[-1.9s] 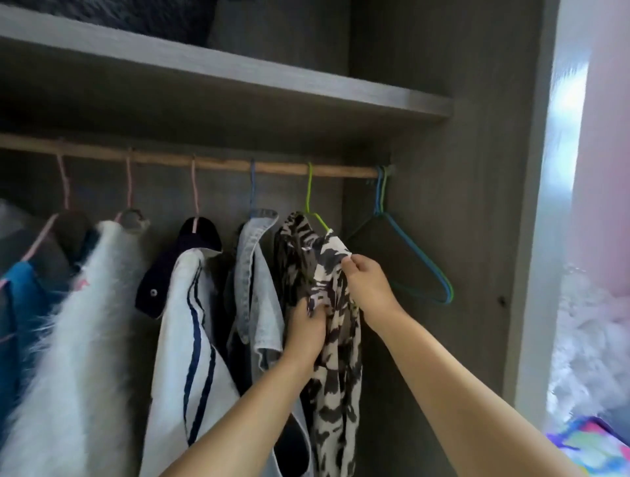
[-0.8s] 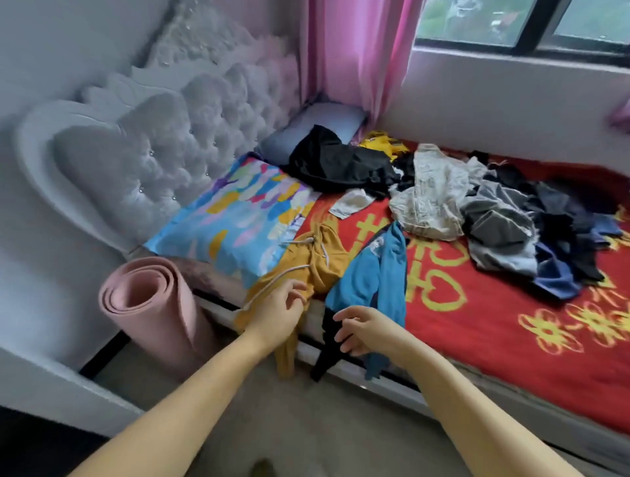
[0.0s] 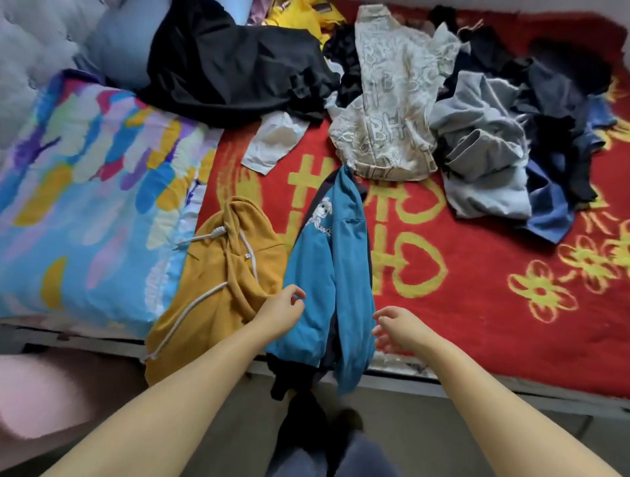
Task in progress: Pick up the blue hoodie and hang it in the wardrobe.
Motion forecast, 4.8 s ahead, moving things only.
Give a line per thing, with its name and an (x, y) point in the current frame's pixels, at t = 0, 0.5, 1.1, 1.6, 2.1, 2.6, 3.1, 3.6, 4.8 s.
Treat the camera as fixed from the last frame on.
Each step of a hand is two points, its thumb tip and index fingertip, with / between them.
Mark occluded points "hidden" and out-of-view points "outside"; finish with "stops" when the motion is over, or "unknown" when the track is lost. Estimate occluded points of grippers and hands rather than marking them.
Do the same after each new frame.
blue and black sweatshirt: (330, 280) (332, 266) (326, 287) (248, 357) outside hidden hidden hidden hidden
left hand: (297, 300)/(304, 298) (327, 273)/(293, 261) (312, 319)/(317, 298) (236, 455)/(256, 407) outside unknown
right hand: (386, 320)/(372, 318) (350, 273)/(366, 267) (339, 273)/(335, 279) (259, 334)/(247, 338) outside unknown

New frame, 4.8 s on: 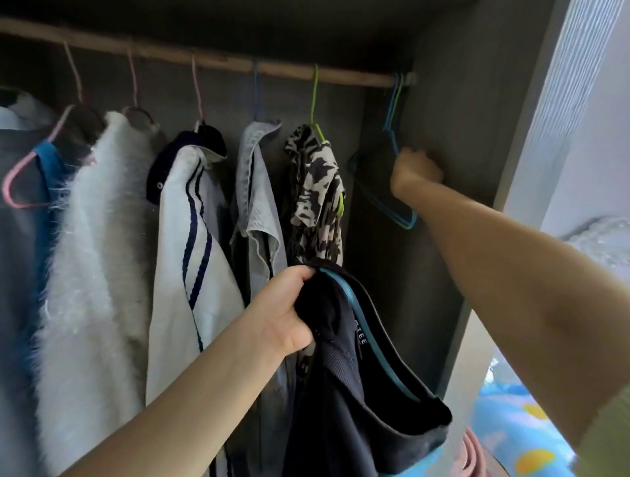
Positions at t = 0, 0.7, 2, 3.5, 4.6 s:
blue and black sweatshirt: (359, 403) outside outside outside (350, 263)
blue hanger: (389, 172) (400, 278) outside (498, 305) (354, 111)
left hand: (320, 275)/(342, 275) (262, 332)/(286, 343) (138, 402)/(160, 395) (428, 322)/(407, 294) (341, 279)/(351, 241)
right hand: (407, 171)/(409, 157) (399, 264)/(396, 269) outside outside (366, 152)/(361, 169)

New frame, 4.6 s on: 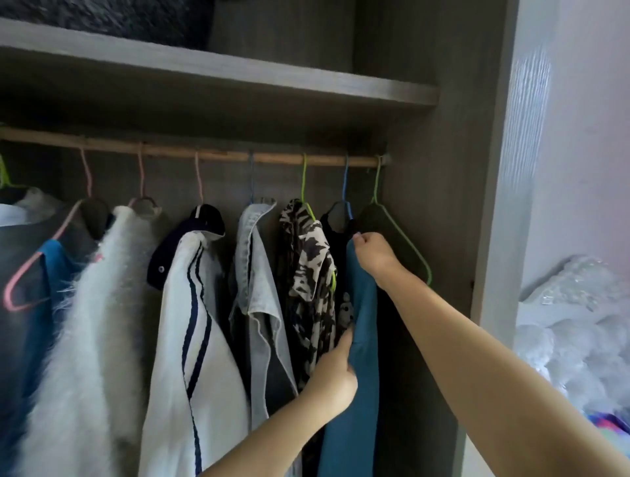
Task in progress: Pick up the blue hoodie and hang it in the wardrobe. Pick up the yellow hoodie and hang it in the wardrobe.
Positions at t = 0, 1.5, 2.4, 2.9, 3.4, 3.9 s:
blue and black sweatshirt: (354, 344) hidden hidden hidden (362, 328) (362, 328)
left hand: (346, 357)/(351, 316) outside outside outside outside outside
right hand: (357, 231)/(355, 248) outside outside outside outside outside

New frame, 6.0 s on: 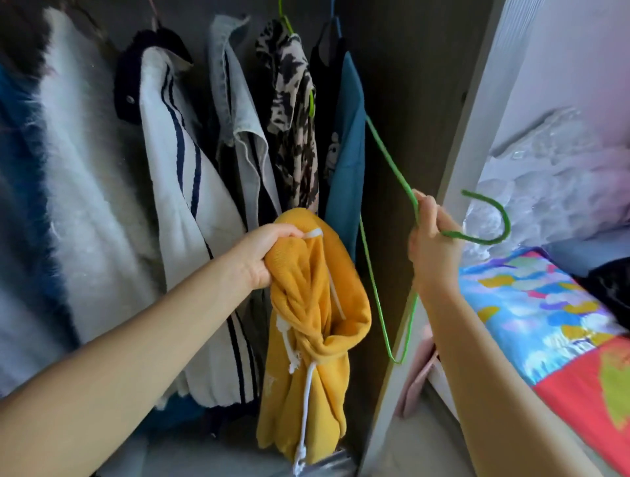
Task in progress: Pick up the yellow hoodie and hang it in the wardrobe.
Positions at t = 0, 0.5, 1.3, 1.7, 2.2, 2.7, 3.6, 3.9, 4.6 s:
blue and black sweatshirt: (343, 157) (343, 157) (343, 157) (343, 157) (343, 157) (320, 160) (316, 181) stops
yellow hoodie: (310, 334) (271, 394) (336, 472) (379, 463) (466, 436) (463, 277) (356, 166) (380, 176) (371, 178)
green hanger: (408, 231) (365, 317) (331, 357) (373, 314) (459, 236) (421, 132) (357, 19) (358, 18) hidden
left hand: (310, 238)/(302, 245) (260, 267)/(261, 275) (285, 320)/(289, 315) (341, 295)/(336, 286) (425, 247)/(444, 221) (334, 151)/(318, 145) (350, 77)/(353, 91) (361, 89)/(370, 97) (398, 273)/(408, 263)
right hand: (426, 196)/(403, 197) (384, 313)/(356, 339) (315, 357)/(315, 383) (354, 310)/(343, 317) unknown

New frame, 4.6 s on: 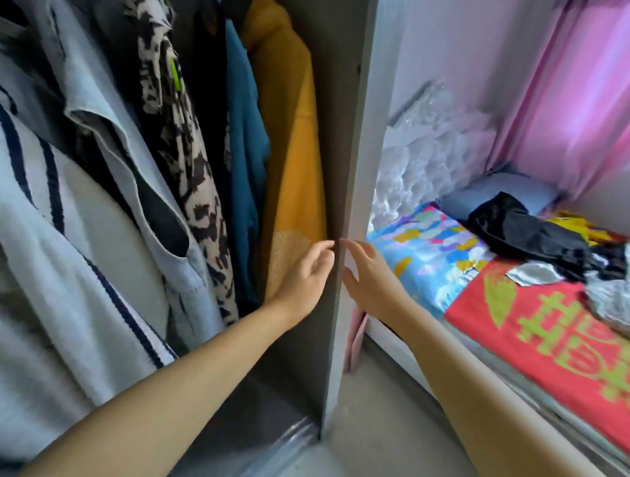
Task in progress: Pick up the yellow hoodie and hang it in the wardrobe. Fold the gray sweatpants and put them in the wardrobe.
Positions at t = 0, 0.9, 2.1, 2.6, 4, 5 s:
left hand: (331, 247)/(338, 235) outside outside outside outside outside
right hand: (341, 265)/(340, 238) outside outside outside outside outside

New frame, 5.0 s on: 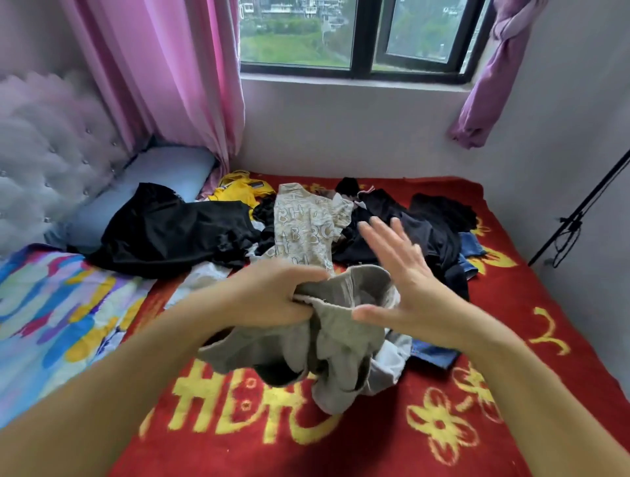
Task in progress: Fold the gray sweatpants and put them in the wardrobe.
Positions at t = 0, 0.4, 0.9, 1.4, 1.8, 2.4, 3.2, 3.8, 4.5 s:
gray sweatpants: (330, 334) (336, 311) (358, 194) (313, 319) (300, 341) (290, 314) (151, 158) (300, 379) (300, 379)
left hand: (310, 307)/(324, 293) (293, 276)/(289, 246) (249, 39)/(266, 10) (247, 237)/(242, 247) (272, 239)/(280, 251) (303, 290)/(261, 217) (42, 72)/outside (338, 457)/(356, 413) (273, 418)/(279, 399)
right hand: (350, 314)/(356, 225) (368, 246)/(380, 249) outside (365, 206)/(371, 213) (276, 199)/(276, 238) (296, 160)/(289, 165) (288, 18)/outside (508, 415)/(499, 400) (355, 409)/(347, 400)

